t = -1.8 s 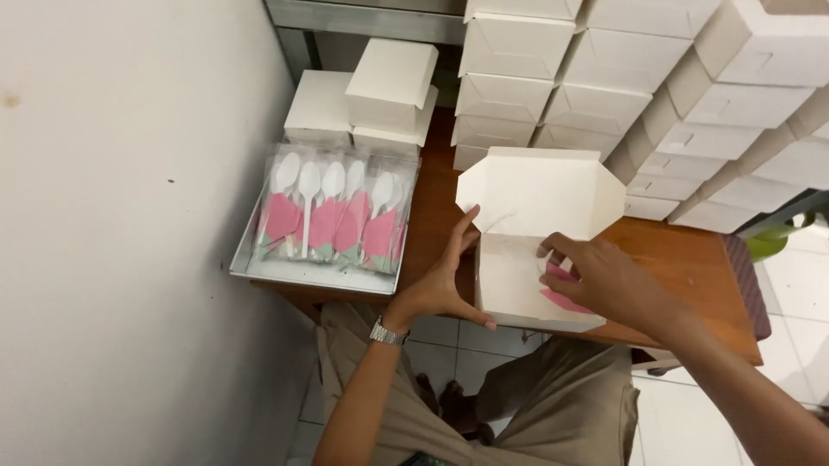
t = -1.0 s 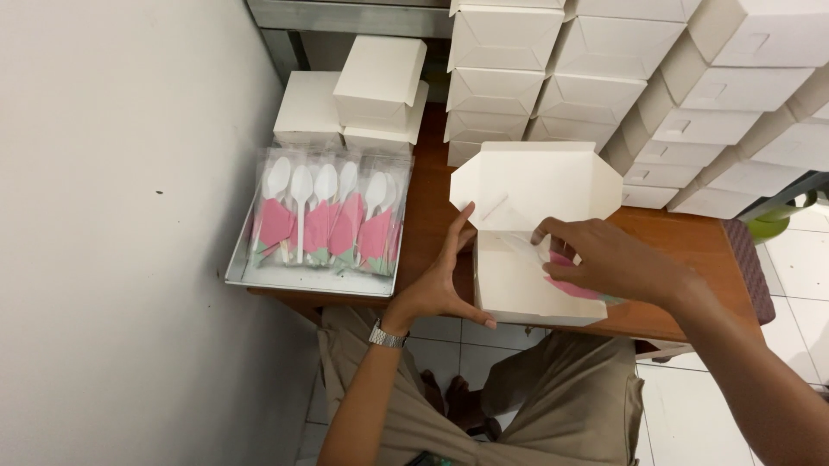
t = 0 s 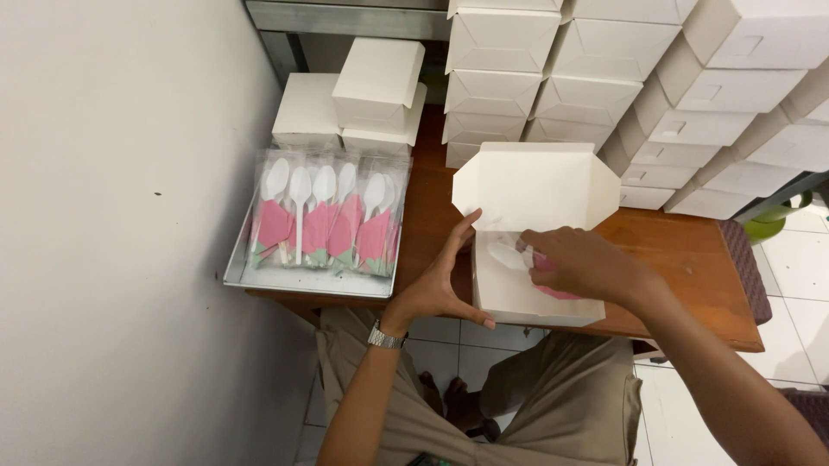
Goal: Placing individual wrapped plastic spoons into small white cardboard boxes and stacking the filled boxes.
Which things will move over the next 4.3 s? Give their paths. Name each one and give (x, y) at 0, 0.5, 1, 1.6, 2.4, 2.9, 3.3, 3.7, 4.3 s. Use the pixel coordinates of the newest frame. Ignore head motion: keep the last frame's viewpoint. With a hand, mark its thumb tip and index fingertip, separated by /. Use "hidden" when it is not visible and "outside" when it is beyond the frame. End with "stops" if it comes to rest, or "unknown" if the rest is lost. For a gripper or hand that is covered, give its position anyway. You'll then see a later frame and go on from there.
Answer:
white cardboard box: (536, 241) (538, 241) (536, 240) (539, 234) (523, 244) (524, 241) (521, 241) stops
wrapped plastic spoon with pink napkin: (539, 268) (527, 264) (522, 275) (548, 269) (548, 269) (548, 269) (548, 269) hidden hidden
left hand: (494, 339)/(479, 214) (494, 335)/(467, 225) (495, 333)/(475, 226) (494, 311)/(426, 198) (486, 269)/(464, 214) (467, 251)/(464, 218) (458, 239)/(466, 227) (453, 239)/(464, 233) (481, 260)/(471, 220)
right hand: (539, 275)/(520, 240) (546, 277)/(528, 240) (529, 282)/(512, 247) (645, 196)/(655, 188) (580, 246)/(582, 223) (584, 248)/(586, 219) (577, 253)/(579, 228) (587, 255)/(569, 235) (561, 258)/(551, 236)

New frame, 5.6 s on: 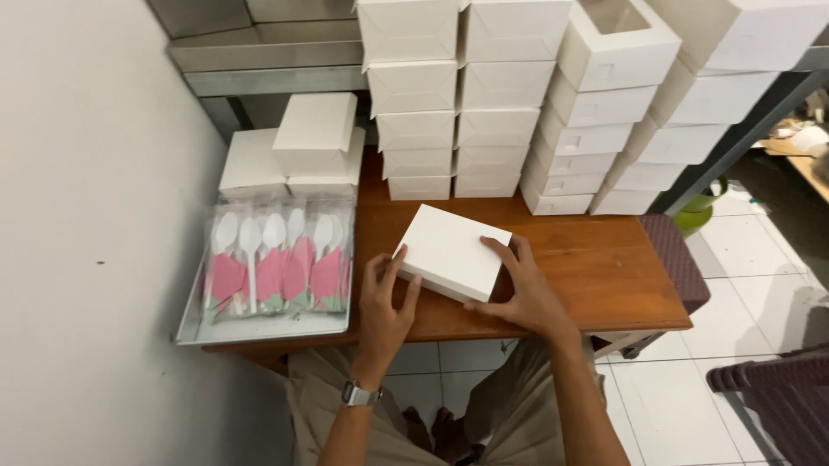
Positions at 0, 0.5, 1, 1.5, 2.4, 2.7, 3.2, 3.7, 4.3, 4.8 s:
white cardboard box: (452, 252) (614, 48) outside outside outside (463, 49) (477, 115) (366, 61) (416, 73) (422, 97)
left hand: (417, 278)/(406, 245) (424, 283)/(400, 242) (428, 285)/(420, 257) (425, 286)/(419, 260) (423, 286)/(420, 263) (440, 272)/(302, 119) (453, 161)/(408, 55) (315, 108)/(410, 61) (366, 105)/(467, 94) (373, 120)/(452, 93)
right hand: (468, 314)/(480, 237) (605, 98)/(693, 58) outside outside (483, 31)/outside (551, 106)/(528, 105) (538, 118)/(483, 52) (386, 268)/(409, 75) (406, 188)/(458, 24) (470, 108)/(457, 58)

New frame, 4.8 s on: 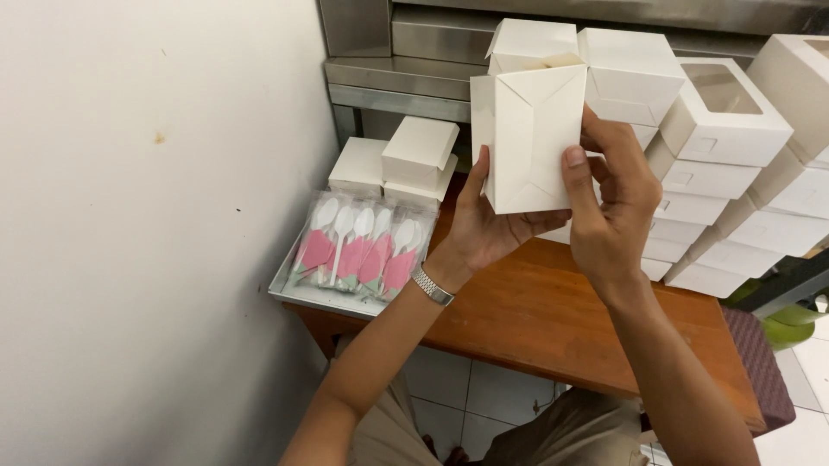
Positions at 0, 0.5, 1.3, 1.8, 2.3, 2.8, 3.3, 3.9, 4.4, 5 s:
white cardboard box: (531, 137) (506, 137) (541, 137) (670, 32) (651, 37) (650, 42) stops
white cardboard box: (420, 151) (420, 151) (420, 151) (420, 151) (420, 151) (420, 151) (420, 151) (420, 151) (409, 144) (424, 131)
left hand: (484, 148)/(556, 140) (518, 181)/(520, 154) (478, 174)/(475, 152) (512, 306)/(510, 285) (507, 303)/(510, 291) (505, 302)/(509, 291) (505, 306)/(509, 295) (443, 178)/(400, 136) (432, 176)/(388, 150) (408, 162)/(390, 132)
right hand: (577, 149)/(574, 111) (540, 190)/(588, 112) (560, 202)/(599, 144) (630, 21)/(696, 15) (602, 23)/outside (600, 22)/outside (602, 79)/(645, 39) (548, 245)/(556, 269) (560, 241)/(565, 268) (561, 244)/(569, 272)

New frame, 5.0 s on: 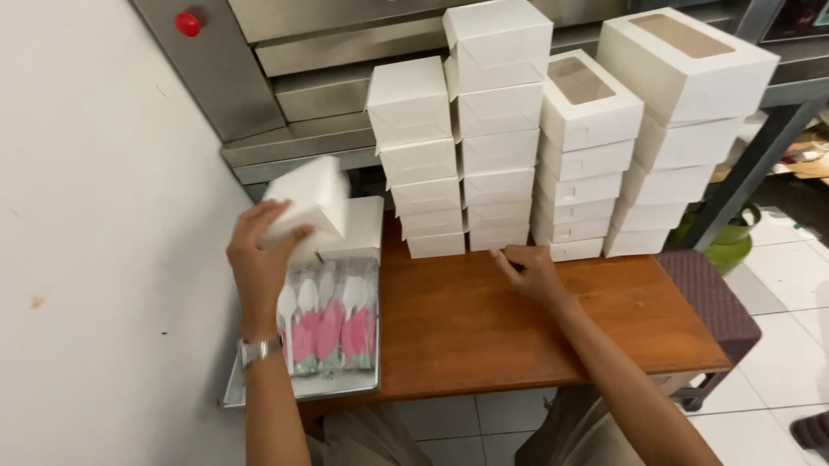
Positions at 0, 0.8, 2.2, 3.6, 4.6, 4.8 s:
white cardboard box: (306, 205) (486, 309) (510, 331) (482, 306) stops
wrapped plastic spoon with pink napkin: (262, 332) (262, 332) (262, 332) (289, 311) (479, 318) (476, 328)
left hand: (318, 226)/(290, 203) (474, 359)/(421, 275) (459, 409)/(455, 306) (444, 400)/(431, 309) (473, 407)/(429, 301) (475, 408)/(424, 298)
right hand: (495, 251)/(510, 274) (522, 334)/(512, 292) (609, 239)/(558, 262) (288, 297)/(301, 277) (488, 332)/(474, 299) (492, 343)/(478, 324)

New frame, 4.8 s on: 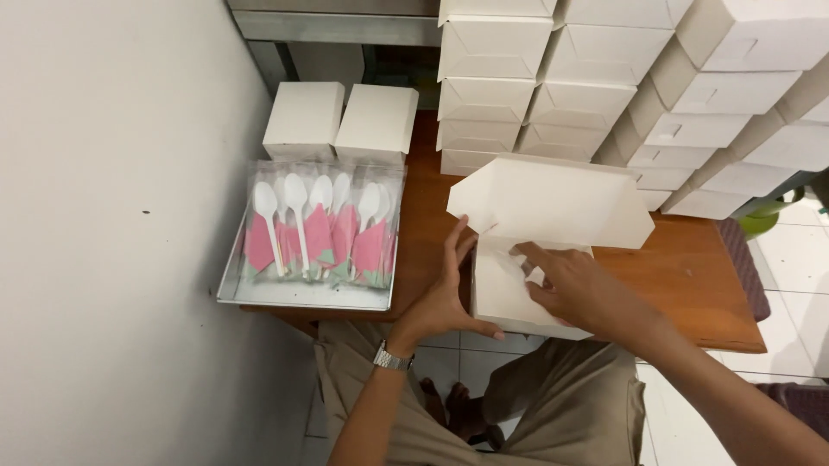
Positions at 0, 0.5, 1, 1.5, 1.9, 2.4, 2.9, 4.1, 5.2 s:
white cardboard box: (541, 246) (549, 249) (543, 258) (536, 267) (535, 261) (528, 255) (528, 249) (520, 242) (502, 261)
wrapped plastic spoon with pink napkin: (531, 269) (558, 301) (568, 286) (568, 286) (568, 286) (568, 286) (568, 286) hidden hidden
left hand: (506, 351)/(465, 220) (511, 352)/(466, 220) (507, 334)/(451, 226) (515, 324)/(469, 224) (498, 299)/(460, 226) (464, 258)/(468, 236) (468, 256)/(470, 236) (476, 271)/(483, 233) (447, 257)/(451, 239)
right hand: (531, 284)/(517, 260) (522, 284)/(519, 263) (676, 254)/(696, 239) (606, 249)/(605, 240) (602, 260)/(597, 238) (585, 264)/(589, 237) (582, 266)/(585, 236) (553, 270)/(555, 239) (588, 256)/(569, 245)

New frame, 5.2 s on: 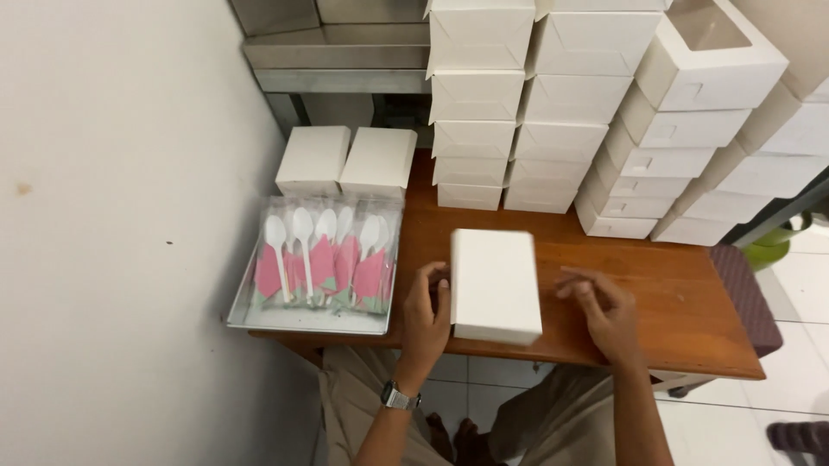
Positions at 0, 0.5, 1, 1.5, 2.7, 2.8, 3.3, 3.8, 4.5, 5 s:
white cardboard box: (495, 285) (491, 265) (511, 292) (541, 265) (508, 282) (518, 286) (497, 301) (498, 282) (496, 285) (515, 279)
left hand: (443, 282)/(447, 265) (448, 279)/(448, 243) (445, 266)/(493, 290) (452, 294)/(475, 258) (473, 289)/(452, 215) (473, 276)/(473, 236) (437, 250)/(487, 256) (430, 261)/(482, 256) (490, 313)/(499, 275) (502, 364)/(510, 262)
right hand: (578, 280)/(561, 270) (524, 365)/(526, 278) (562, 276)/(565, 236) (573, 270)/(534, 259) (520, 388)/(531, 320) (506, 396)/(514, 334) (508, 373)/(509, 303) (489, 343)/(500, 318) (529, 328)/(552, 289) (549, 309)/(573, 265)

